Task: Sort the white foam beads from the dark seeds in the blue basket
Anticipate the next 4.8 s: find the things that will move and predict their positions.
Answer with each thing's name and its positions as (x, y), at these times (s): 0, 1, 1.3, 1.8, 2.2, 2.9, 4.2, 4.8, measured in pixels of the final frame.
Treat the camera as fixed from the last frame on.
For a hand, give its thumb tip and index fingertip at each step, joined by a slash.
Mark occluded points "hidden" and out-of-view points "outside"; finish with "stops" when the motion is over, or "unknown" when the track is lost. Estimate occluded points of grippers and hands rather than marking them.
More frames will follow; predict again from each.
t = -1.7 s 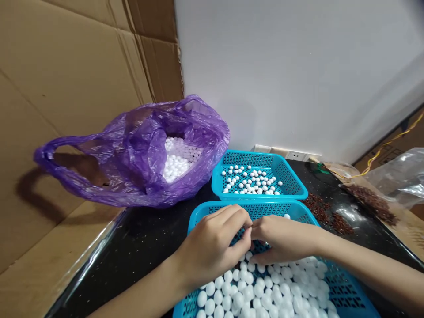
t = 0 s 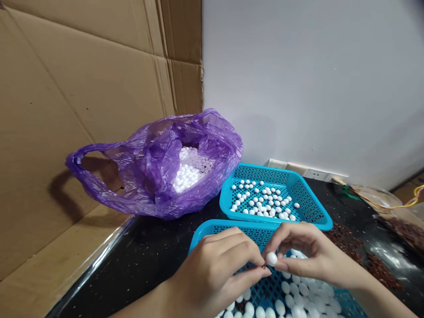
white foam bead: (271, 259) (270, 264) (270, 268) (269, 264) (275, 265) (274, 272) (286, 202) (279, 251)
left hand: (264, 274)/(261, 273) (264, 277)/(269, 288) (263, 278)/(269, 290) (268, 278)/(264, 274) (268, 281)/(266, 267) (267, 280)/(262, 275) (270, 275)/(258, 278) (265, 260)/(273, 251)
right hand: (277, 268)/(271, 259) (277, 273)/(266, 265) (277, 275)/(266, 269) (276, 271)/(264, 265) (283, 273)/(275, 262) (281, 281)/(277, 274) (289, 207)/(283, 200) (283, 268)/(283, 243)

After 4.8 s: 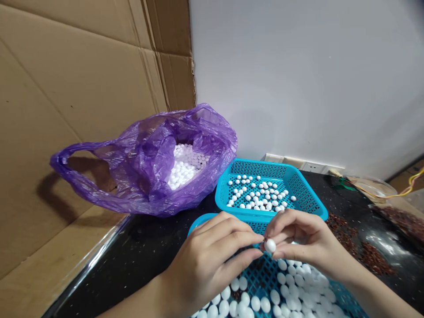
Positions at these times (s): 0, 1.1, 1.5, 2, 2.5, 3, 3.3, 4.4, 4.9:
white foam bead: (270, 246) (266, 258) (266, 258) (271, 214) hidden hidden hidden hidden hidden
left hand: (256, 254)/(264, 246) (257, 263)/(267, 261) (257, 263)/(263, 256) (249, 244)/(254, 236) (248, 244)/(255, 244) (231, 257)/(248, 258) (226, 255)/(238, 257) (228, 256)/(238, 262) (234, 252)/(234, 263)
right hand: (274, 261)/(274, 238) (272, 274)/(266, 257) (271, 273)/(266, 253) (276, 223)/(274, 214) (275, 221)/(270, 225) (275, 250)/(269, 258) (268, 254)/(257, 259) (269, 258)/(253, 258) (267, 259)/(253, 259)

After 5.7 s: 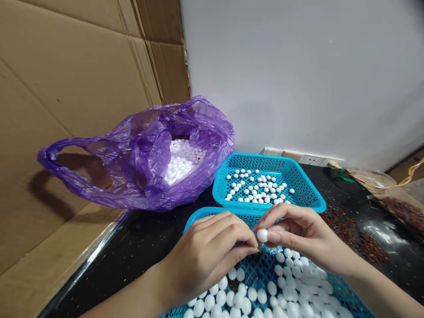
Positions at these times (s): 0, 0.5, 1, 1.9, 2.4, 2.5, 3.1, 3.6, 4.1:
white foam bead: (262, 235) (263, 240) (264, 249) (261, 228) hidden hidden hidden hidden hidden
left hand: (252, 247)/(255, 251) (253, 251)/(255, 253) (251, 257)/(256, 258) (251, 247)/(250, 246) (249, 237)/(247, 241) (250, 239)/(249, 242) (243, 236)/(241, 242) (239, 254)/(238, 261) (232, 253)/(233, 261)
right hand: (270, 240)/(265, 232) (269, 249)/(266, 237) (269, 259)/(267, 244) (264, 236)/(262, 228) (277, 200)/(276, 181) (273, 206)/(270, 197) (279, 236)/(281, 244) (274, 243)/(272, 249) (266, 264)/(253, 265)

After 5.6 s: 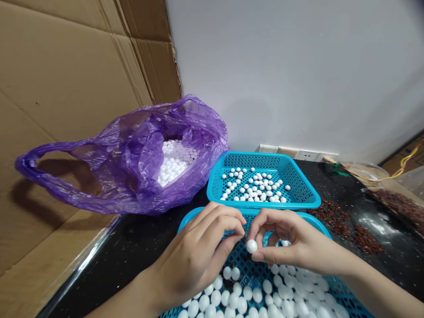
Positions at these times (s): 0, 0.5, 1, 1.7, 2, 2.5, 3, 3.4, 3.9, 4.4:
white foam bead: (252, 246) (250, 247) (249, 258) (249, 259) (250, 258) (249, 255) (254, 239) (255, 245) (253, 249) (252, 249)
left hand: (229, 234)/(239, 239) (228, 234)/(238, 241) (234, 251)/(238, 249) (237, 260)/(222, 281) (236, 260)/(219, 283) (233, 257)/(216, 285) (229, 248)/(236, 234) (248, 272)/(245, 241) (245, 262)/(242, 244) (245, 260)/(240, 243)
right hand: (257, 262)/(252, 247) (255, 260)/(251, 249) (255, 277)/(251, 264) (256, 277)/(252, 264) (257, 277)/(251, 264) (255, 270)/(250, 263) (263, 254)/(250, 243) (263, 250)/(254, 243) (260, 256)/(253, 250) (260, 259)/(253, 251)

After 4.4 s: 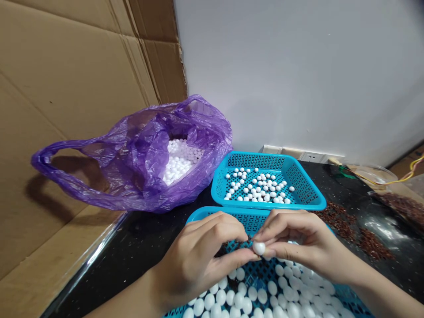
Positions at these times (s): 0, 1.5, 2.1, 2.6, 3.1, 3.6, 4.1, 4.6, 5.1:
white foam bead: hidden hidden (266, 255) (258, 245) (259, 240) (256, 251) (255, 251) (255, 250) (255, 247)
left hand: (251, 258)/(247, 242) (236, 237)/(236, 245) (224, 239)/(226, 245) (232, 239)/(233, 249) (243, 244)/(255, 240) (239, 250)/(245, 252) (241, 260)/(249, 265) (238, 268)/(252, 267) (240, 269)/(245, 280)
right hand: (267, 258)/(260, 250) (272, 253)/(260, 252) (277, 260)/(267, 259) (269, 252)/(260, 250) (265, 252)/(262, 244) (263, 265)/(264, 257) (263, 267)/(282, 270) (260, 262)/(281, 270) (260, 258)/(280, 266)

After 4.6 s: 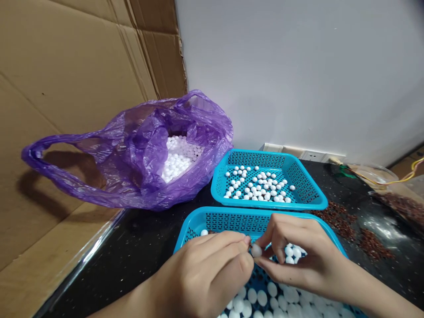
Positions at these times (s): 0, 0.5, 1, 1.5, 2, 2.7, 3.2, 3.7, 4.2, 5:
white foam bead: (256, 251) (257, 247) (258, 245) (259, 228) (254, 241) (255, 241) (255, 258) hidden hidden hidden
left hand: (240, 270)/(254, 268) (242, 272)/(246, 282) (242, 277)/(248, 287) (247, 243)/(253, 230) (249, 245)/(252, 241) (246, 246)/(257, 241) (234, 234)/(242, 234) (223, 235)/(229, 241) (212, 240)/(224, 249) (224, 246)/(238, 257)
right hand: (262, 263)/(284, 272) (262, 259)/(283, 267) (263, 259)/(284, 264) (265, 238)/(279, 231) (262, 252)/(268, 244) (261, 255)/(269, 243) (265, 264)/(261, 263) (273, 217)/(268, 214) (280, 252)/(270, 254) (274, 268)/(261, 267)

